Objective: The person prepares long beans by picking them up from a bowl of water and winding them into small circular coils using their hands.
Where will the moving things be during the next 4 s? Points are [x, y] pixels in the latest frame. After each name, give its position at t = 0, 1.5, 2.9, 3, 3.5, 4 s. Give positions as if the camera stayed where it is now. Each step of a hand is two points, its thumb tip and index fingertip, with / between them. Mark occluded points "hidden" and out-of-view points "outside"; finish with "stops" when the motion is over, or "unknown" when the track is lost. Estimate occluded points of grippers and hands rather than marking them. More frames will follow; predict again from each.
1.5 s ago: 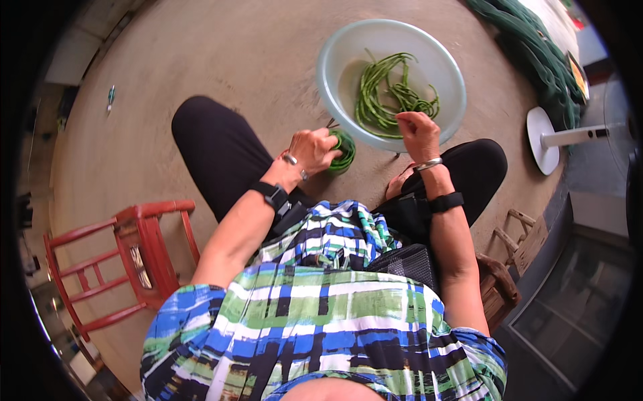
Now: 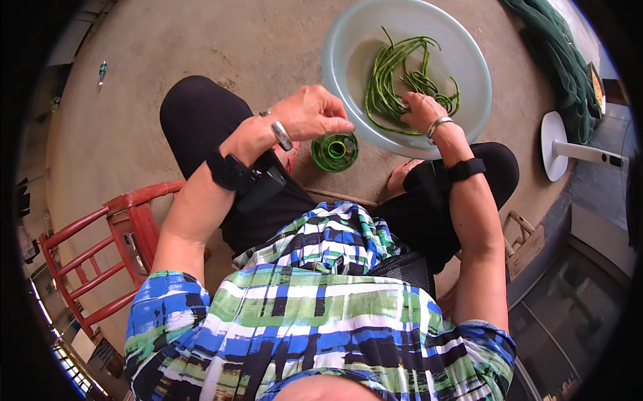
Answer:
long green bean: hidden [384, 96] [419, 73] [417, 61] [399, 97] [386, 97]
left hand: [352, 122]/[346, 119] [374, 86]/[371, 94] [373, 95]/[370, 103] [373, 86]/[373, 100] [376, 78]/[382, 98] [382, 96]/[386, 113]
right hand: [403, 115]/[404, 102] [397, 108]/[395, 94] [471, 81]/[474, 81] [459, 87]/[462, 87] [412, 100]/[417, 82] [389, 103]/[385, 81]

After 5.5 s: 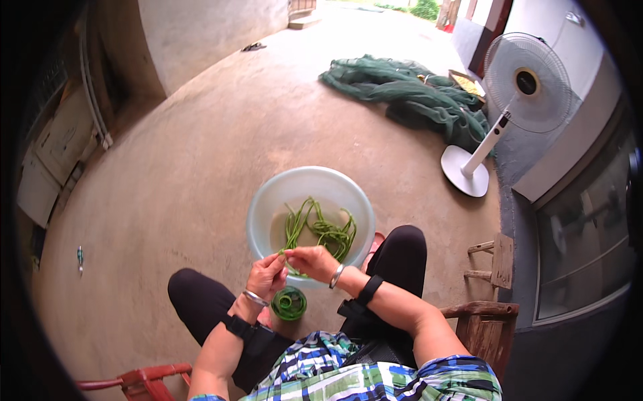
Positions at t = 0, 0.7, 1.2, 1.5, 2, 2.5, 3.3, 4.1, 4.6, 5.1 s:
long green bean: [284, 254] [295, 266] [285, 244] [285, 254] [294, 263] [278, 245] [289, 261] [282, 252] [290, 258] [293, 259]
left hand: [280, 254]/[290, 254] [291, 261]/[297, 272] [275, 251]/[285, 255] [289, 255]/[291, 257] [297, 265]/[298, 270] [269, 249]/[276, 251] [294, 265]/[293, 264] [282, 255]/[285, 257] [294, 261]/[294, 260] [290, 261]/[295, 261]
right hand: [290, 261]/[292, 261] [301, 257]/[302, 253] [295, 258]/[295, 252] [293, 275]/[293, 268] [301, 261]/[302, 256] [294, 264]/[292, 255] [298, 270]/[302, 266] [294, 268]/[292, 260] [298, 276]/[301, 275] [298, 276]/[296, 272]

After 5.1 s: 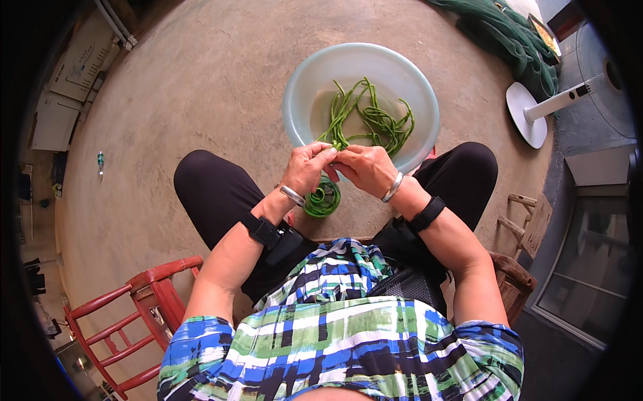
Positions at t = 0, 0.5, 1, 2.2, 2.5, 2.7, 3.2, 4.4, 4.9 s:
long green bean: [336, 146] [335, 150] [330, 145] [304, 171] [306, 171] [308, 169] [312, 174] [303, 166] [310, 172]
left hand: [332, 148]/[337, 149] [338, 157]/[341, 155] [332, 151]/[334, 151] [305, 182]/[306, 176] [307, 181]/[306, 175] [307, 180]/[307, 173] [310, 184]/[310, 176] [311, 170]/[310, 167] [318, 178]/[320, 176]
right hand: [338, 168]/[336, 162] [344, 155]/[345, 146] [348, 147]/[349, 143] [324, 183]/[329, 182] [323, 188]/[329, 189] [319, 189]/[327, 185] [325, 175]/[325, 162] [325, 193]/[330, 185] [323, 183]/[326, 171]

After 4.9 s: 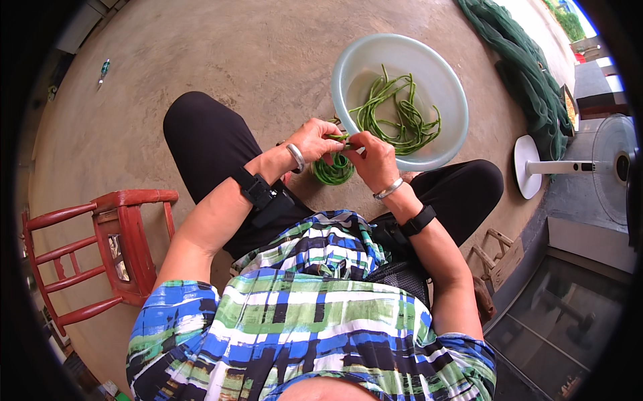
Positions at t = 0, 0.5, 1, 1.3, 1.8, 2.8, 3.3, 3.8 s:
left hand: [344, 146]/[345, 144] [339, 143]/[339, 140] [337, 149]/[338, 143] [343, 151]/[345, 147] [343, 149]/[344, 145] [331, 155]/[334, 145] [337, 145]/[338, 138] [337, 150]/[341, 143]
right hand: [346, 152]/[353, 141] [341, 163]/[349, 158] [351, 151]/[354, 139] [356, 150]/[357, 142] [357, 152]/[358, 144] [345, 162]/[350, 156] stops

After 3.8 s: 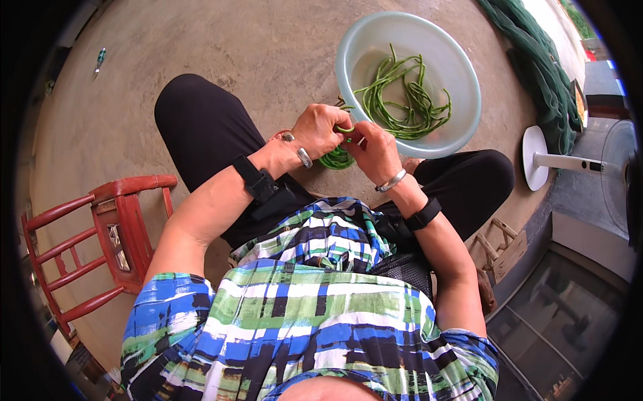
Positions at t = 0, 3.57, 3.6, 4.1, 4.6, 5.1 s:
left hand: [341, 132]/[345, 125] [320, 155]/[319, 144] [319, 154]/[319, 142] [323, 148]/[320, 139] [330, 154]/[323, 147] [331, 152]/[323, 145]
right hand: [346, 145]/[352, 134] [360, 126]/[363, 123] [361, 126]/[364, 123] [362, 125]/[365, 123] [365, 124]/[368, 121] [371, 121]/[373, 119]

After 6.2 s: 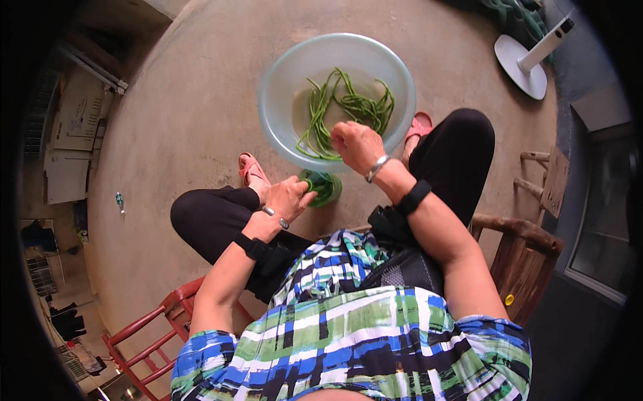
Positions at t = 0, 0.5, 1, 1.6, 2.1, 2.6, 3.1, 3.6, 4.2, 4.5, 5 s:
long green bean: hidden hidden hidden [333, 128] [346, 115] [318, 125] [331, 135] [320, 128] [329, 142] [326, 138] [317, 138]
left hand: [315, 195]/[301, 195] [327, 193]/[316, 191] [337, 187]/[325, 183] [321, 141]/[321, 136] [340, 141]/[338, 138] [303, 119]/[310, 110] [326, 144]/[323, 144] [316, 133]/[326, 133] [326, 143]/[326, 146] [315, 137]/[325, 147] [305, 129]/[316, 131]
right hand: [337, 141]/[338, 140] [343, 149]/[343, 148] [351, 133]/[350, 128] [341, 118]/[343, 113] [355, 87]/[356, 84] [339, 146]/[336, 137] [343, 123]/[341, 119] [331, 147]/[326, 141] [335, 138]/[332, 133] [330, 133]/[329, 129] [329, 149]/[319, 137]

